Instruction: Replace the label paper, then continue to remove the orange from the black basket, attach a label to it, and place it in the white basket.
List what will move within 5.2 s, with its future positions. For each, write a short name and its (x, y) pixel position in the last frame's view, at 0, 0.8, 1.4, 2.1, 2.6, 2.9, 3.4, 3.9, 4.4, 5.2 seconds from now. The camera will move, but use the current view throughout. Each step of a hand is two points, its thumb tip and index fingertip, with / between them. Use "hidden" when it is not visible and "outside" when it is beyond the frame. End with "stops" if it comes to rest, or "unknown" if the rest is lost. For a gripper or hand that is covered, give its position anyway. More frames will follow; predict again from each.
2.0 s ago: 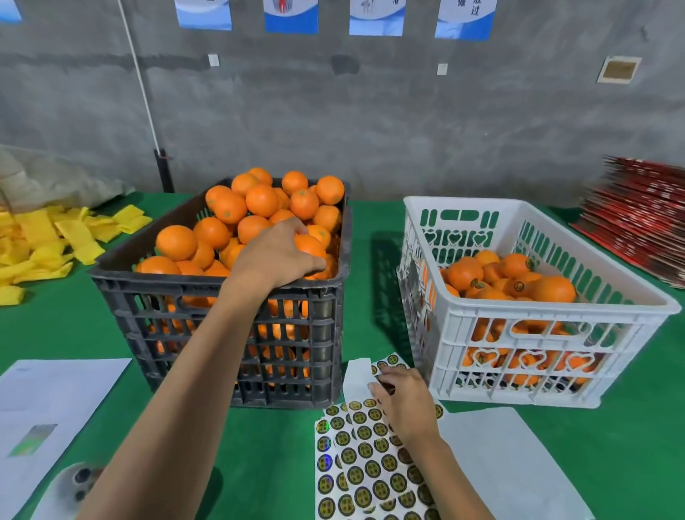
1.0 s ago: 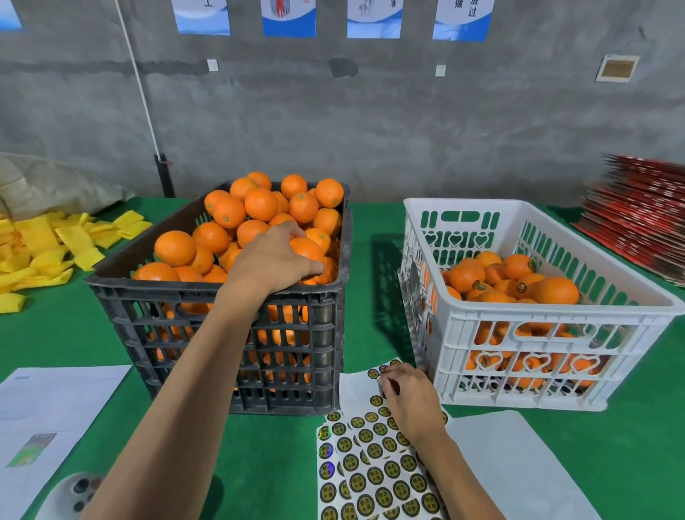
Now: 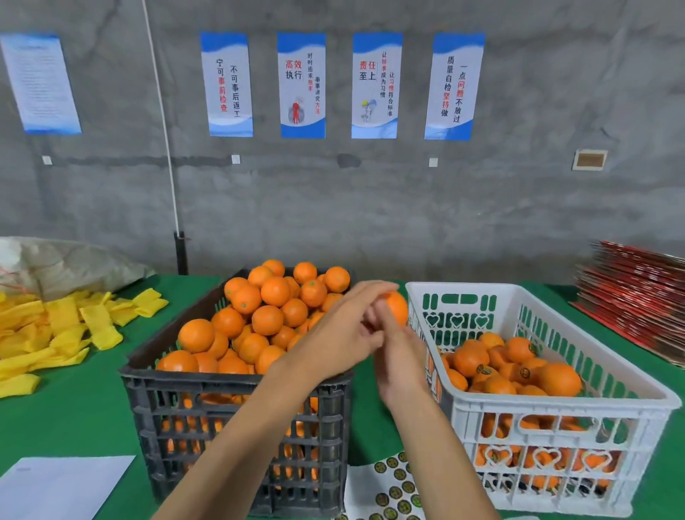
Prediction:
orange: (392, 309) (543, 390) stops
orange: hidden hidden (316, 348) (315, 347) (314, 347) (314, 347) (314, 347) (314, 346) (314, 347) (323, 330)
sheet of round labels: (385, 501) (385, 501) outside outside outside outside outside outside outside (390, 500)
round label sticker: hidden hidden hidden hidden hidden hidden hidden (383, 464) (383, 465) (365, 318)
left hand: (377, 333)/(396, 288) (277, 379)/(278, 345) (322, 372)/(321, 337) (323, 368)/(320, 334) (323, 370)/(319, 333) (322, 368)/(319, 332) (322, 368)/(318, 332) (321, 369)/(318, 334) (322, 368)/(318, 332) (341, 345)/(322, 311)
right hand: (379, 303)/(374, 306) (403, 380)/(402, 373) (372, 476)/(382, 463) (377, 471)/(384, 466) (384, 473)/(386, 481) (373, 476)/(380, 464) (378, 471)/(379, 472) (385, 468)/(390, 483) (387, 474)/(395, 482) (371, 317)/(368, 319)

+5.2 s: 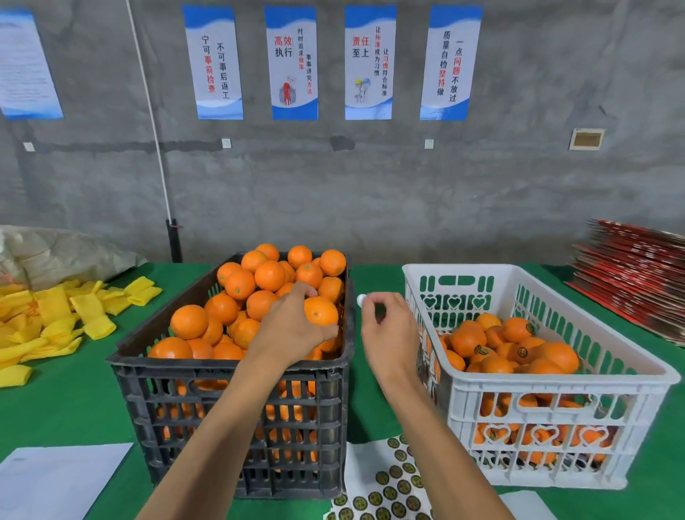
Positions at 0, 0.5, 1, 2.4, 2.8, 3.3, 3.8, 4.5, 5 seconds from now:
orange: (319, 313) (328, 297) (466, 308) (494, 336) stops
orange: hidden hidden hidden (328, 314) (324, 318) (324, 320) (324, 318) (334, 297) (413, 296)
sheet of round labels: (385, 491) (385, 491) (385, 491) (385, 491) outside outside outside (382, 465) (382, 465)
round label sticker: hidden hidden hidden hidden (392, 447) (393, 445) (378, 388) (349, 283) hidden
left hand: (338, 328)/(317, 294) (329, 309)/(319, 269) (420, 313)/(426, 273) (339, 321)/(321, 309) (341, 326)/(320, 299) (340, 325)/(319, 299) (341, 323)/(319, 296) (344, 280)/(323, 277) (398, 274)/(411, 286)
right hand: (368, 298)/(365, 301) (328, 309)/(333, 291) (463, 294)/(444, 302) (393, 367)/(389, 350) (370, 471)/(390, 471) (385, 443)/(396, 437) (398, 444)/(398, 445) (355, 281)/(361, 290) (397, 294)/(420, 299)

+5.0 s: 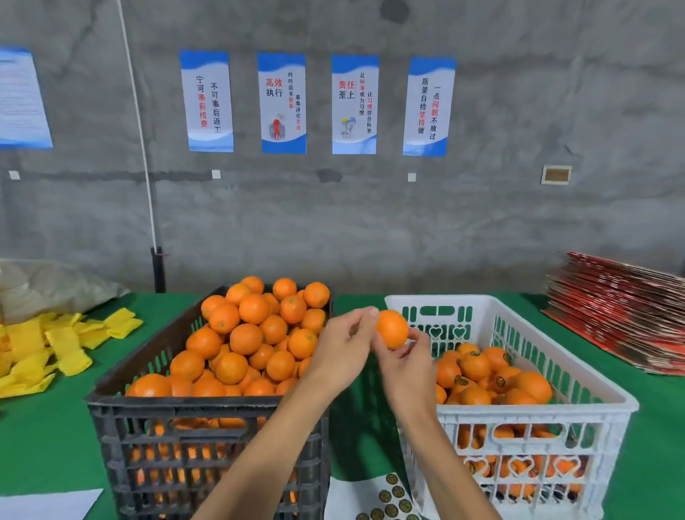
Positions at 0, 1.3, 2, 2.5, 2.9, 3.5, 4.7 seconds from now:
orange: (391, 329) (440, 390) stops
orange: hidden (253, 308) (304, 373) (300, 368) stops
sheet of round labels: (375, 504) (375, 504) outside outside outside outside outside
left hand: (375, 309)/(387, 321) (264, 345)/(241, 319) (310, 381)/(272, 344) (310, 376)/(271, 334) stops
right hand: (374, 329)/(397, 332) (360, 387)/(356, 383) (361, 510)/(374, 501) (352, 519)/(356, 505) outside/(354, 511) outside/(358, 502) (363, 518)/(371, 496)

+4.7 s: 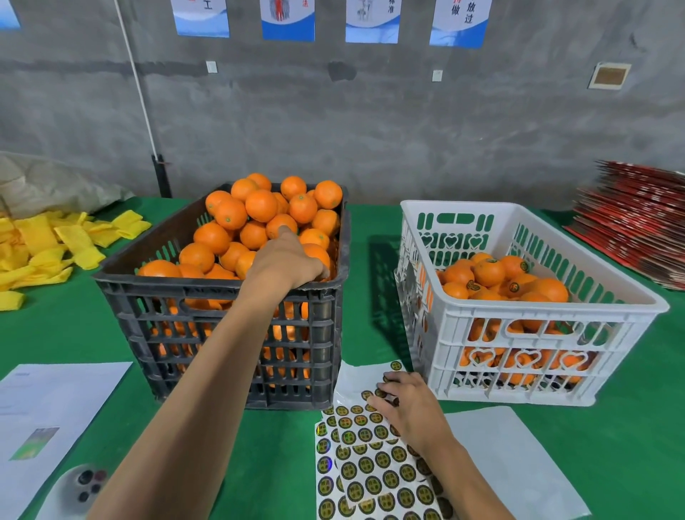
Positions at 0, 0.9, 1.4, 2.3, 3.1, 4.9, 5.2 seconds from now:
orange: (314, 261) (313, 261) (314, 260) (314, 259) (317, 247) (490, 283) (490, 283)
sheet of round labels: (374, 442) (372, 441) (374, 441) (372, 442) (375, 387) stops
round label sticker: hidden hidden hidden (382, 378) (378, 270) hidden hidden
left hand: (323, 264)/(282, 230) (324, 266)/(287, 235) (326, 266)/(290, 236) (326, 268)/(291, 238) (333, 249)/(296, 228) unknown
right hand: (371, 393)/(378, 378) (377, 385)/(386, 377) (380, 369)/(386, 379) (388, 372)/(389, 374) (384, 273)/(383, 272) (380, 264)/(375, 258) (375, 280)/(369, 275)

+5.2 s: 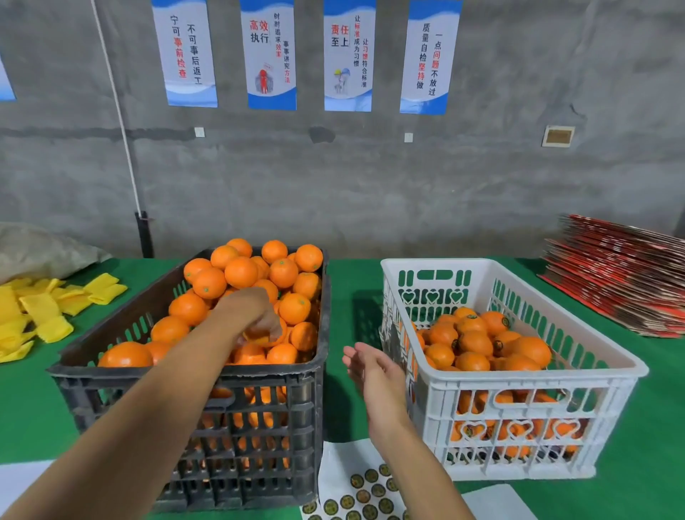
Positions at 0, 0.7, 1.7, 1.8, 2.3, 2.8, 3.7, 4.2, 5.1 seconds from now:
orange: (265, 329) (299, 340) (297, 338) (297, 338) (296, 338) (296, 337) (298, 304) (296, 298) (407, 298)
sheet of round labels: (362, 488) outside outside outside outside outside (360, 480) stops
round label sticker: hidden (348, 461) hidden hidden (352, 461) (353, 456) (321, 295) hidden hidden
left hand: (276, 343)/(254, 320) (305, 354)/(282, 343) (307, 352)/(287, 330) (308, 351)/(285, 327) (308, 351)/(287, 323) (307, 350)/(285, 320) (314, 300)/(297, 277) (307, 285)/(296, 282) (315, 270)/(330, 281)
right hand: (357, 351)/(351, 345) (354, 494)/(350, 481) (348, 460)/(351, 465) (349, 461)/(349, 462) (346, 472)/(349, 452) (349, 457)/(349, 458) (327, 298)/(320, 291) (327, 296)/(323, 285) (404, 286)/(396, 289)

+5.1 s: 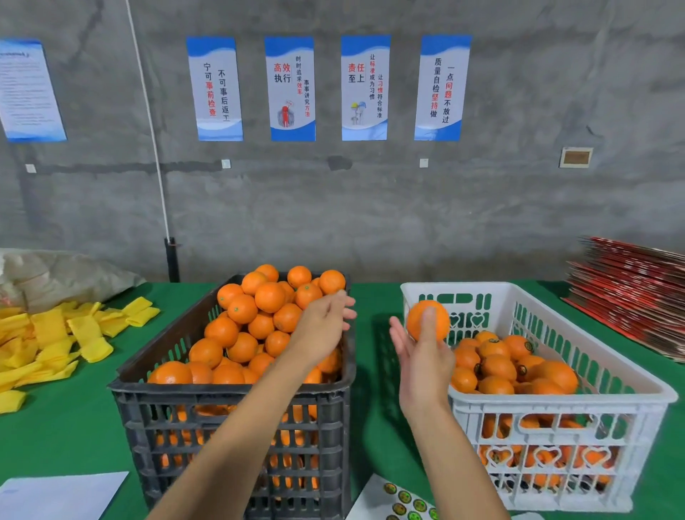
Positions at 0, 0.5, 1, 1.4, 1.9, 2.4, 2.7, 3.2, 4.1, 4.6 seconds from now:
orange: (428, 322) (516, 349) stops
orange: (319, 331) (319, 331) (319, 331) (323, 329) (322, 334) (322, 364) (325, 365) (323, 366) (321, 331) (425, 317)
sheet of round labels: (391, 504) (391, 504) (391, 504) (391, 504) (391, 504) (391, 504) outside outside (383, 479) (383, 479)
left hand: (342, 296)/(355, 306) (319, 379)/(312, 357) (318, 365)/(299, 342) (322, 355)/(329, 322) (324, 352)/(314, 303) (327, 376)/(311, 353) (331, 374)/(317, 355) (323, 376)/(312, 360) (327, 307)/(315, 342) (349, 310)/(354, 304)
right hand: (425, 311)/(418, 313) (409, 344)/(417, 337) (401, 365)/(409, 357) (398, 374)/(407, 366) (395, 402)/(401, 395) (400, 470)/(390, 456) (378, 491)/(389, 478) (392, 483)/(392, 501) (335, 312)/(331, 320) (420, 299)/(411, 310)

